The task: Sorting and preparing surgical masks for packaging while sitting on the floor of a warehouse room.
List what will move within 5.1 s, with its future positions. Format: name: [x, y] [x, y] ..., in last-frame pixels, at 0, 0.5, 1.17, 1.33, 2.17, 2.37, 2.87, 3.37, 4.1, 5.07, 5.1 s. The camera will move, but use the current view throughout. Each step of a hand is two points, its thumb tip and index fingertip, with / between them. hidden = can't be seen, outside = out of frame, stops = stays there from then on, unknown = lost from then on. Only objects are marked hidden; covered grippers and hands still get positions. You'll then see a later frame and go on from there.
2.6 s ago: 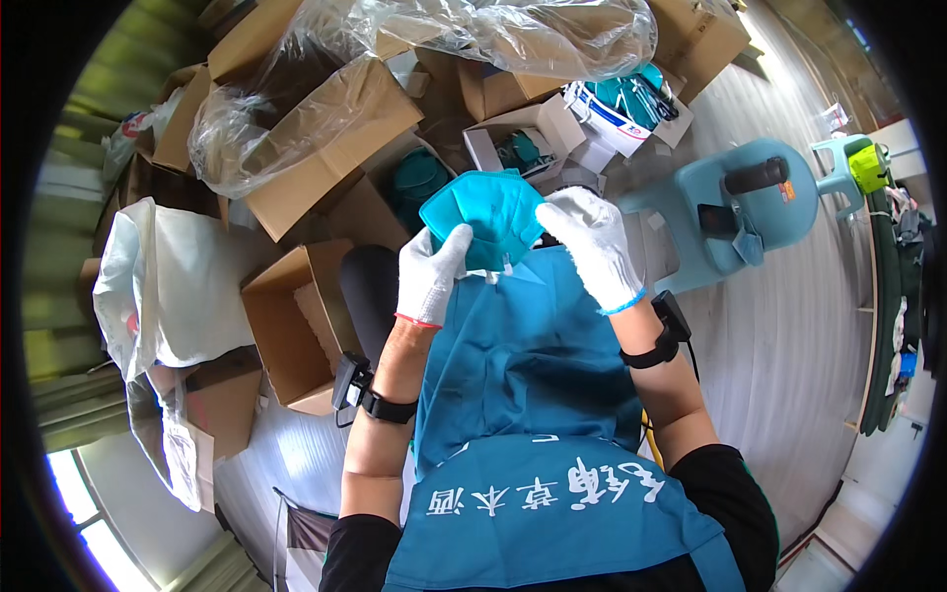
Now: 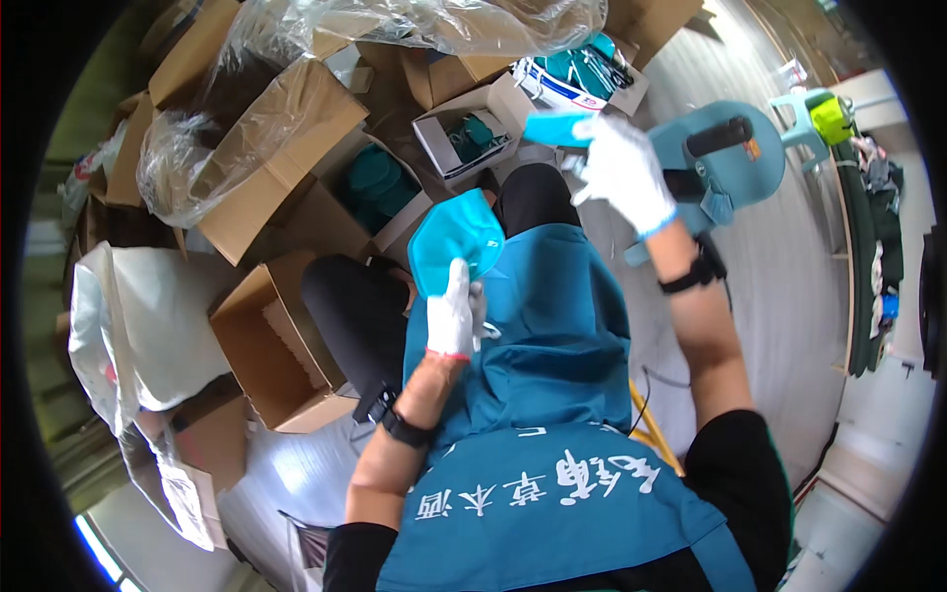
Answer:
teal folded masks: [456, 240] [485, 241] [453, 236] [469, 256] [519, 261] [507, 275] [542, 247] [461, 223] [419, 232] [426, 240] [424, 231]
bundle of white elastic straps: hidden hidden [543, 387] [528, 289] [598, 165] [576, 150] [532, 349] [513, 279] [489, 319] [563, 268] [558, 273]
left hand: [456, 258]/[474, 294] [472, 249]/[502, 275] [463, 260]/[483, 247] [469, 280]/[479, 243] [532, 266]/[531, 257] [537, 285]/[533, 262] [490, 249]/[526, 264] [421, 253]/[462, 252] [405, 237]/[431, 226] [424, 243]/[422, 254] [418, 233]/[414, 246]
right hand: [592, 153]/[581, 138] [537, 291]/[522, 280] [534, 279]/[521, 299] [536, 239]/[536, 247] [569, 196]/[570, 180] [595, 155]/[594, 148] [525, 245]/[468, 234] [485, 236]/[488, 238] [463, 281]/[469, 292] [609, 231]/[603, 231] [593, 243]/[586, 241]

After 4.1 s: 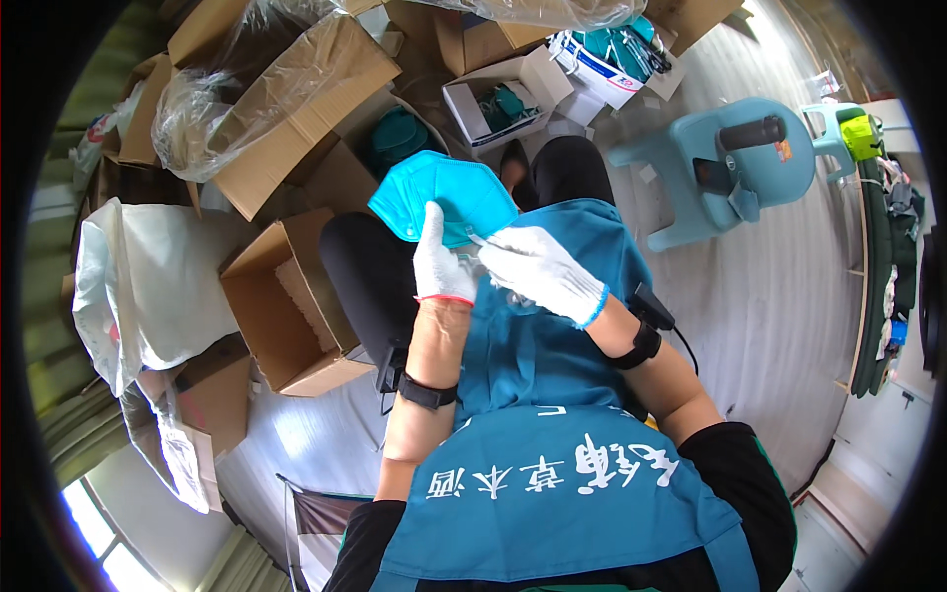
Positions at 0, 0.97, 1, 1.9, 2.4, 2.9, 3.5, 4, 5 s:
bundle of white elastic straps: [511, 293] [587, 247] [582, 251] [588, 226] [593, 223] [563, 249] [587, 456] [596, 444] [611, 157]
left hand: [427, 204]/[453, 194] [443, 212]/[440, 224] [437, 202]/[433, 215] [546, 196]/[578, 225] [573, 253]/[575, 251] [568, 280]/[570, 287] [511, 475]/[485, 464] [418, 459]/[403, 453] [616, 245]/[622, 245]
right hand: [486, 252]/[490, 264] [637, 213]/[630, 213] [619, 224]/[613, 221] [635, 146]/[650, 187] [629, 151]/[643, 189] [560, 222]/[565, 230] [591, 474]/[622, 448] [615, 462]/[634, 447] [617, 191]/[612, 161]

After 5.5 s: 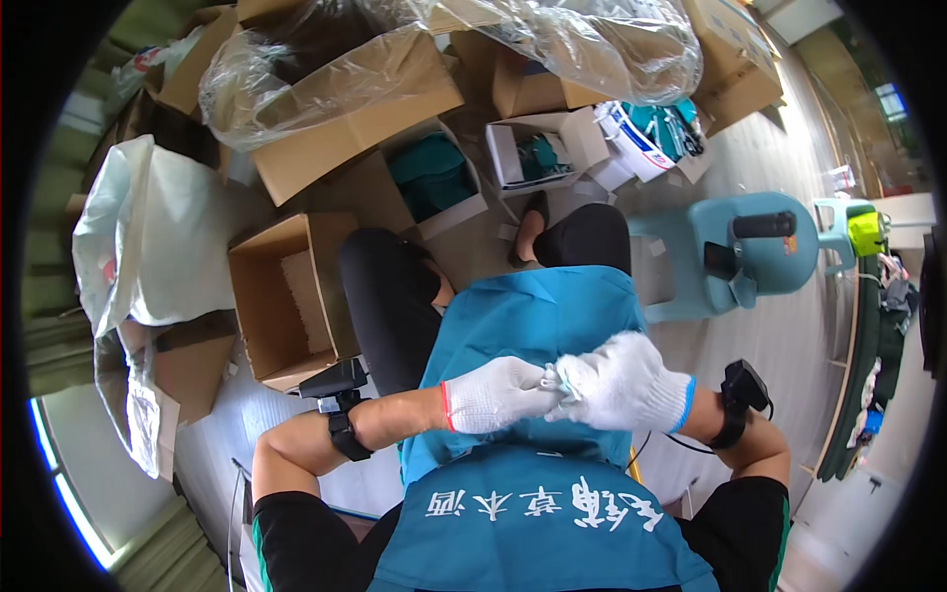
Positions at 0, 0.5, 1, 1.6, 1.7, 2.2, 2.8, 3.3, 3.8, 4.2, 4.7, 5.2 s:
bundle of white elastic straps: [558, 383] [646, 331] [537, 270] [418, 219] [378, 160] hidden hidden hidden hidden hidden hidden hidden
teal folded mask: hidden hidden hidden hidden hidden hidden hidden hidden [553, 156] [571, 148] [573, 148] [585, 148]
left hand: [563, 396]/[556, 414] [349, 360]/[350, 357] [426, 287]/[417, 259] [418, 201]/[434, 221] [386, 144]/[399, 157] [356, 160]/[355, 180] [372, 217]/[364, 228] [349, 232]/[348, 234] [367, 209]/[365, 211] [387, 197]/[382, 204] [449, 166]/[444, 160] [519, 145]/[521, 135]
right hand: [558, 407]/[583, 381] [637, 351]/[650, 358] [549, 246]/[534, 258] [533, 326]/[514, 322] [552, 324]/[537, 328] [563, 311]/[552, 320] [568, 171]/[566, 179] [539, 178]/[552, 165] [565, 156]/[573, 161] [583, 148]/[581, 160] [583, 157]/[573, 161] [594, 163]/[583, 169]

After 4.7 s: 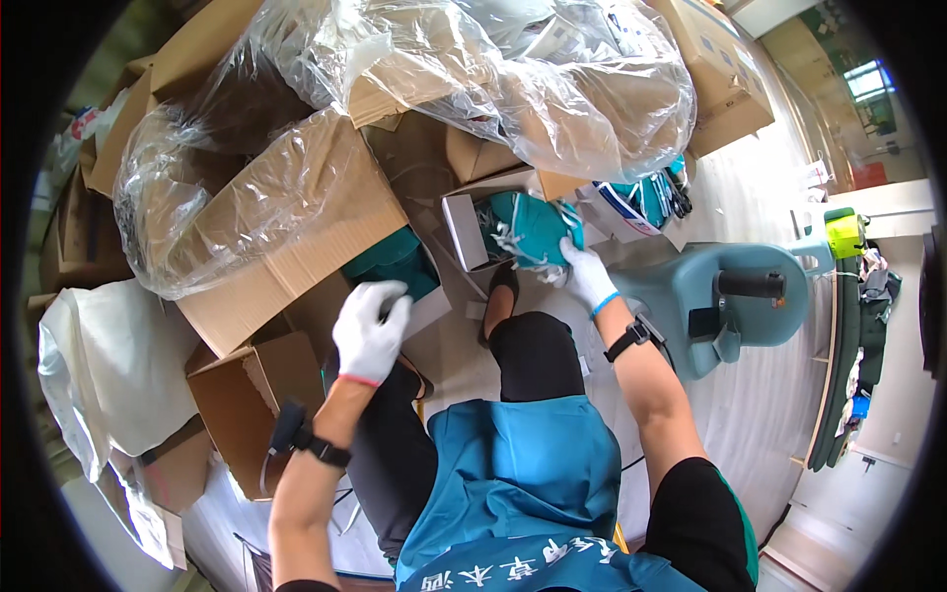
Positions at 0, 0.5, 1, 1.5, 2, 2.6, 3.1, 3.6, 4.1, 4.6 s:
teal folded mask: [528, 232] [516, 275] [465, 297] [445, 317] [378, 321] [462, 429] [462, 393] [462, 378] [484, 427] [515, 422]
teal folded mask: [550, 226] [570, 258] [559, 216] [546, 256] [561, 332] [486, 421] [506, 388] [479, 381] [492, 430] [522, 426]
bundle of white elastic straps: hidden hidden hidden hidden hidden hidden hidden [493, 487] [561, 517] [555, 475]
left hand: [406, 302]/[399, 292] [489, 272]/[491, 254] [447, 318]/[440, 301] [421, 342]/[416, 329] [361, 357]/[357, 343] [445, 443]/[440, 420] [438, 395]/[436, 373] [416, 345]/[430, 349] [468, 382]/[465, 384] [511, 378]/[501, 375]
right hand: [563, 239]/[551, 241] [581, 279]/[566, 282] [575, 213]/[571, 221] [583, 251]/[572, 260] [580, 364]/[599, 389] [523, 401]/[543, 439] [505, 442]/[496, 396] [479, 430]/[487, 451] [582, 468]/[607, 489] [555, 477]/[549, 484]

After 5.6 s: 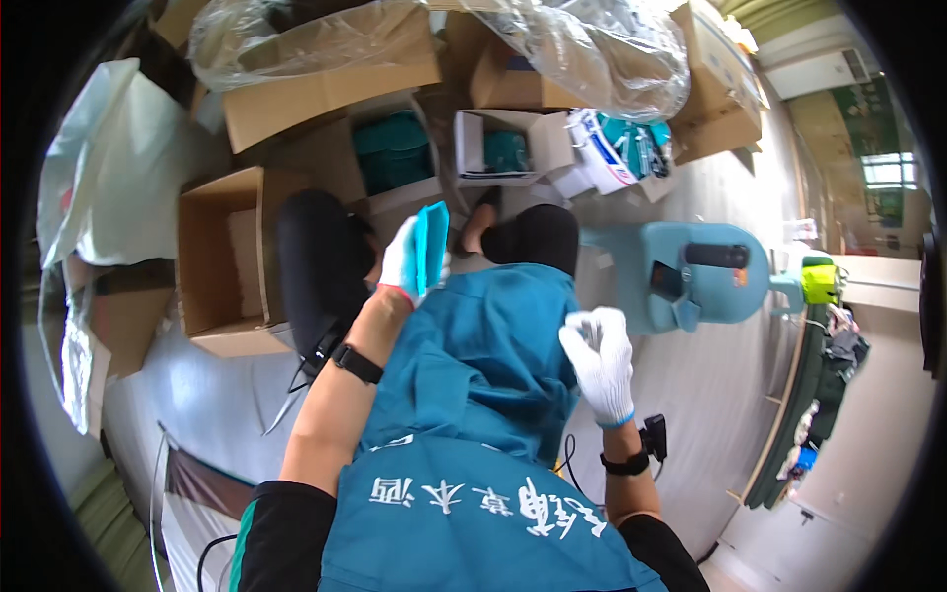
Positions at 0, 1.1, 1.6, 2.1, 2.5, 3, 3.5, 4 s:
teal folded mask: [428, 247] [427, 178] [335, 235] [361, 231] [346, 207] [339, 230] [317, 236] [383, 149]
teal folded mask: [438, 244] [441, 178] [341, 239] [369, 234] [360, 233] [350, 232] [326, 239] [391, 151]
bundle of white elastic straps: [587, 329] [443, 284] [358, 331] [449, 355] [405, 332] [356, 304] [513, 341] [531, 333]
left hand: [416, 217]/[437, 240] [407, 175]/[410, 168] [323, 188]/[312, 211] [363, 186]/[348, 210] [360, 201]/[353, 208] [328, 196]/[322, 223] [301, 205]/[299, 222] [372, 153]/[371, 160]
right hand: [568, 333]/[585, 323] [451, 245]/[443, 258] [344, 294]/[350, 325] [443, 339]/[438, 333] [346, 234]/[338, 228] [375, 231]/[370, 259] [552, 294]/[546, 319] [558, 300]/[563, 315]

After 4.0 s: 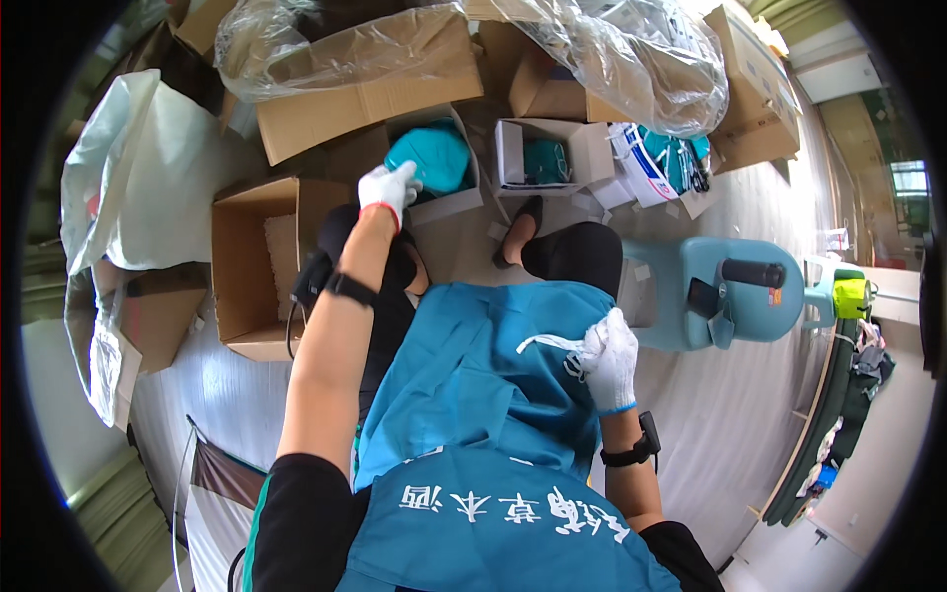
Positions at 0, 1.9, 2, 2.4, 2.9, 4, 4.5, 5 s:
teal folded mask: [426, 158] [442, 147] stops
bundle of white elastic straps: [571, 352] [631, 327] [626, 331] [515, 435] [594, 395] [611, 310] [600, 313] [525, 414]
left hand: [414, 161]/[412, 168] [557, 359]/[534, 379] [552, 364]/[529, 380] [508, 435]/[488, 436] [449, 397]/[416, 408] [558, 340]/[547, 341] [580, 325]/[570, 316] [505, 405]/[485, 415]
right hand: [599, 321]/[603, 336] [668, 279]/[660, 310] [653, 280]/[645, 306] [498, 460]/[527, 437] [654, 355]/[650, 373] [648, 253]/[645, 292] [631, 254]/[631, 288] [537, 420]/[557, 414]

